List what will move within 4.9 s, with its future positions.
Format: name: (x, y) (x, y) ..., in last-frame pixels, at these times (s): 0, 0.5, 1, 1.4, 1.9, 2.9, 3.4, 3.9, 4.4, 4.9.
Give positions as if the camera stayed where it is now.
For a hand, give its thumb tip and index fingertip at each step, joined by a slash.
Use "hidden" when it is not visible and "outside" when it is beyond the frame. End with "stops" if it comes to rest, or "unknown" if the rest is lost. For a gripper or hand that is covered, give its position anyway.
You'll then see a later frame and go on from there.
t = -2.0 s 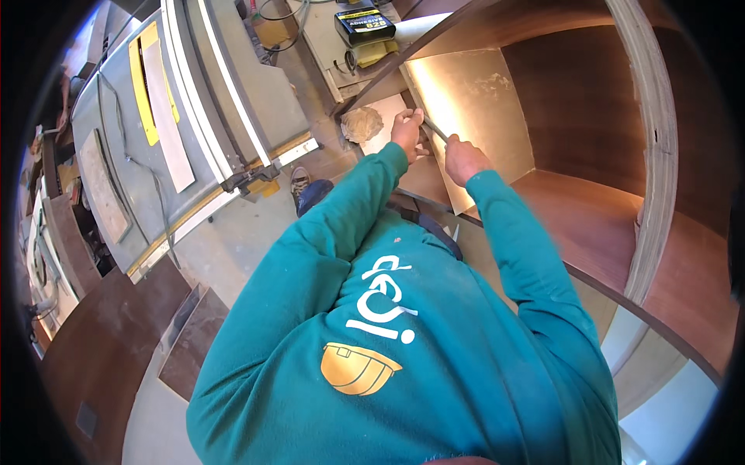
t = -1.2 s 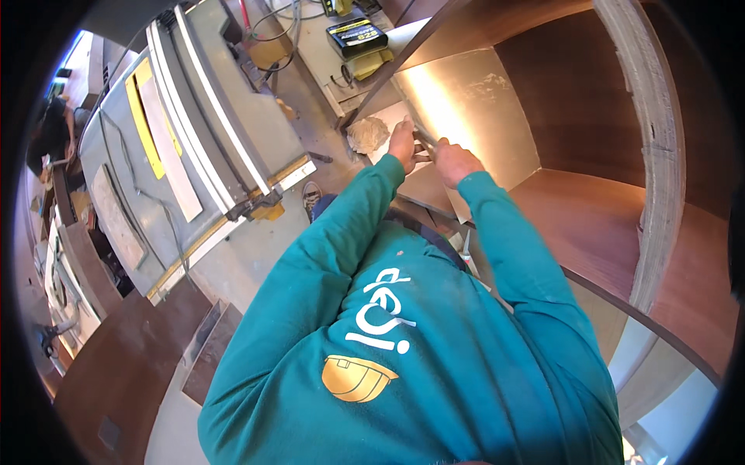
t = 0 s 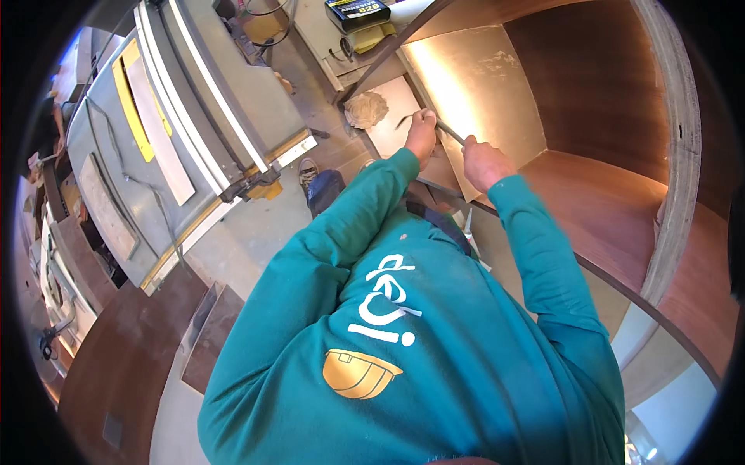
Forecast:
metal hand file: (451, 133) (448, 135) (436, 126) (458, 134) (460, 144) (465, 155) (451, 148) (470, 163) (454, 161) (475, 174)
thin brown edge banding strip: (403, 120) (406, 126) (403, 125) (401, 125) (406, 137) (418, 154) (420, 161) (421, 168) (426, 172) (432, 176)
left hand: (430, 111)/(434, 111) (428, 118)/(435, 118) (421, 114)/(429, 114) (430, 107)/(440, 111) (434, 118)/(439, 119) (440, 134)/(443, 132) (432, 131)/(441, 135) (449, 142)/(444, 139) (438, 143)/(437, 143) (457, 156)/(448, 154)
right hand: (469, 150)/(476, 149) (469, 158)/(472, 154) (453, 146)/(457, 142) (479, 157)/(488, 157) (484, 170)/(488, 167) (487, 179)/(492, 176) (474, 171)/(479, 169) (493, 185)/(497, 183) (473, 178)/(478, 176) (495, 194)/(500, 193)

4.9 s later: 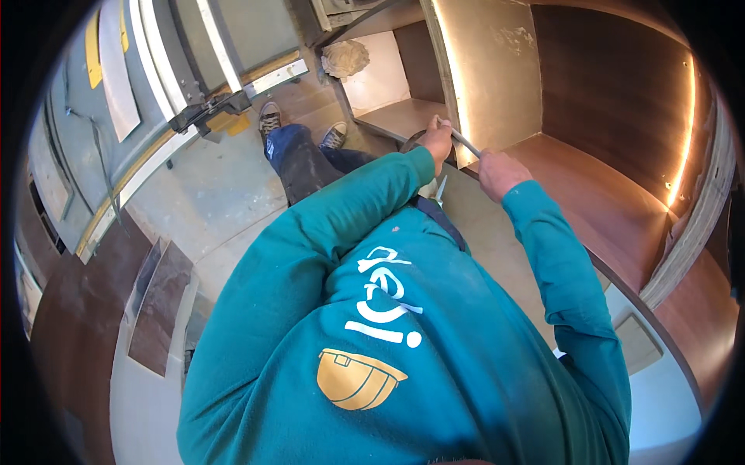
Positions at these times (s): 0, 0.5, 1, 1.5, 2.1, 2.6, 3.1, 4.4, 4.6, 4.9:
metal hand file: (466, 143) (451, 140) (469, 149) (455, 147) (469, 156) (457, 148) (478, 174) (459, 188) (453, 197) (437, 205)
left hand: (447, 121)/(434, 117) (436, 115)/(427, 112) (448, 128)/(443, 123) (436, 131)/(434, 127) (446, 137)/(445, 134) (440, 131)/(439, 127) (461, 159)/(458, 180) (463, 190)/(460, 205) (448, 201)/(441, 207) (395, 144)/(391, 148)
right hand: (489, 167)/(492, 167) (472, 158)/(475, 157) (496, 179)/(499, 181) (473, 166)/(478, 169) (490, 176)/(496, 181) (481, 171)/(484, 171) (500, 214)/(503, 209) (472, 211)/(476, 212) (469, 216)/(472, 214) (451, 233)/(453, 232)

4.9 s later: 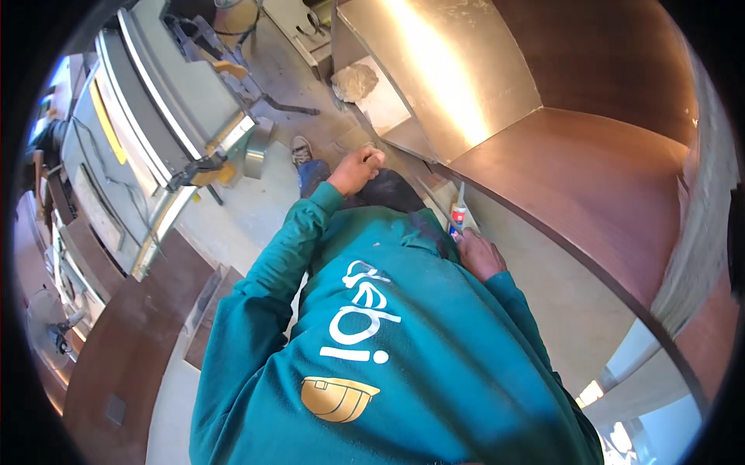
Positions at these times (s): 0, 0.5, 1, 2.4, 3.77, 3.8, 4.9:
metal hand file: (442, 212) (425, 195) (429, 160) (419, 97) (431, 94) stops
left hand: (384, 158)/(386, 162) (378, 136)/(379, 141) (405, 75)/(385, 62) (382, 74)/(381, 71) (407, 78)/(413, 70) (406, 79)/(413, 71) (412, 76)/(414, 71)
right hand: (459, 239)/(466, 238) (439, 233)/(443, 238) (445, 216)/(447, 222) (457, 120)/(454, 108) (477, 121)/(444, 94) (475, 120)/(444, 94) (463, 115)/(437, 91)

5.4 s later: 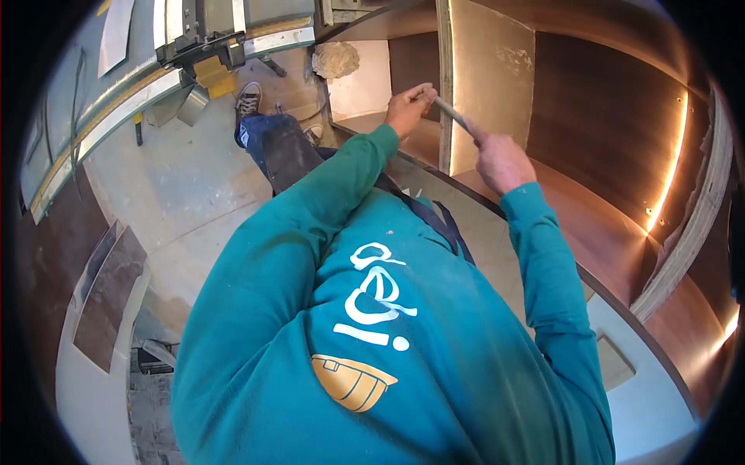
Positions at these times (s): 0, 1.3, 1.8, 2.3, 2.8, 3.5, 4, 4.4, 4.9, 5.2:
metal hand file: (453, 114) (442, 120) (444, 124) (447, 128) (442, 133) (457, 147) (459, 151) (449, 143) (445, 147) (449, 151)
left hand: (434, 89)/(432, 87) (430, 102)/(428, 103) (432, 107)/(431, 108) (433, 110)/(431, 113) (426, 115)/(426, 118) (439, 123)/(436, 125) (440, 131)/(436, 132) (434, 128)/(430, 132) (431, 133)/(427, 137) (434, 138)/(428, 141)
right hand: (487, 147)/(470, 118) (479, 159)/(463, 129) (485, 162)/(466, 131) (485, 167)/(469, 135) (476, 165)/(460, 135) (490, 173)/(475, 146) (491, 176)/(476, 150) (487, 174)/(470, 149) (481, 174)/(465, 151) (485, 178)/(469, 156)

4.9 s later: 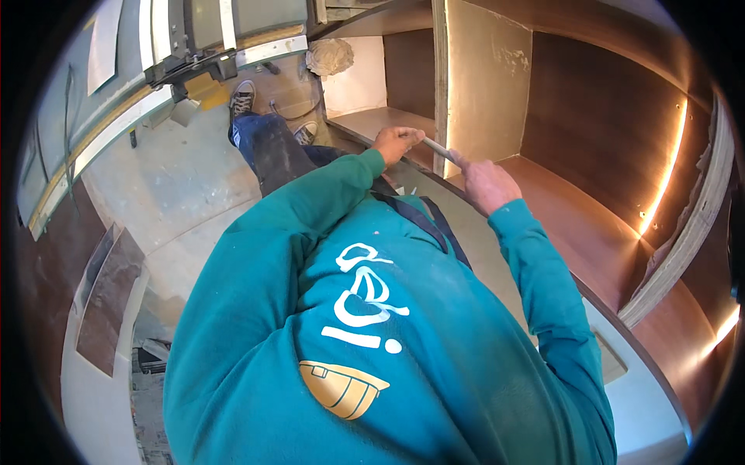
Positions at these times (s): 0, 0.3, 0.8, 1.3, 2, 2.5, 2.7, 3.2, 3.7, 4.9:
metal hand file: (439, 149) (444, 153) (443, 156) (438, 155) (446, 162) (447, 167) (435, 164) (445, 166) (447, 170) (455, 167)
left hand: (425, 134)/(421, 137) (428, 138)/(422, 142) (430, 143)/(423, 147) (427, 145)/(422, 150) (428, 147)/(422, 150) (429, 150)/(422, 155) (424, 156)/(418, 158) (427, 150)/(421, 156) (429, 156)/(422, 159) (434, 153)/(428, 155)
right hand: (475, 177)/(460, 154) (479, 181)/(463, 159) (478, 186)/(464, 164) (476, 186)/(459, 164) (479, 183)/(463, 163) (484, 189)/(464, 166) (477, 190)/(456, 170) (482, 190)/(463, 166) (486, 192)/(468, 172) (484, 182)/(476, 174)

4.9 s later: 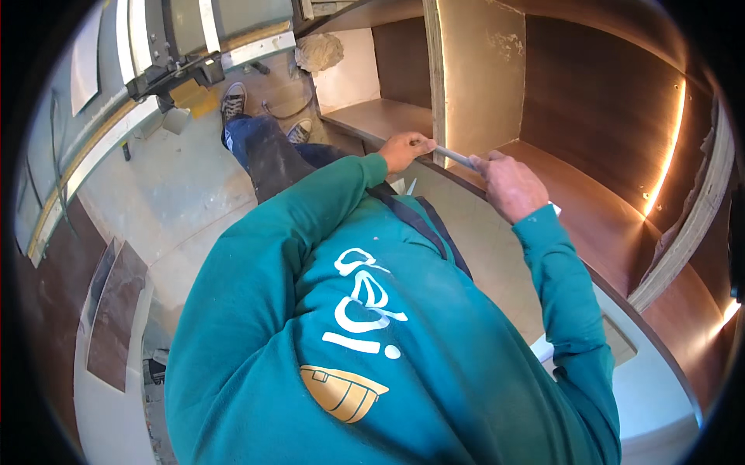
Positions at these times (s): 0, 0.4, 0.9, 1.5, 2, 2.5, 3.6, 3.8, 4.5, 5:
metal hand file: (455, 157) (438, 153) (435, 159) (441, 161) (450, 161) (441, 155) (451, 161) (451, 169) (462, 181) (453, 158)
left hand: (433, 144)/(427, 147) (422, 140)/(417, 147) (419, 145)/(413, 148) (424, 150)/(419, 153) (430, 151)/(423, 151) (423, 143)/(417, 144) (432, 159)/(426, 154) (431, 164)/(426, 160) (430, 161)/(426, 158) (420, 134)/(420, 128)
right hand: (486, 172)/(477, 163) (468, 167)/(467, 165) (460, 169)/(461, 167) (470, 174)/(468, 170) (477, 173)/(474, 170) (471, 170)/(465, 165) (480, 175)/(477, 171) (476, 177)/(476, 176) (504, 221)/(506, 205) (503, 216)/(512, 206)

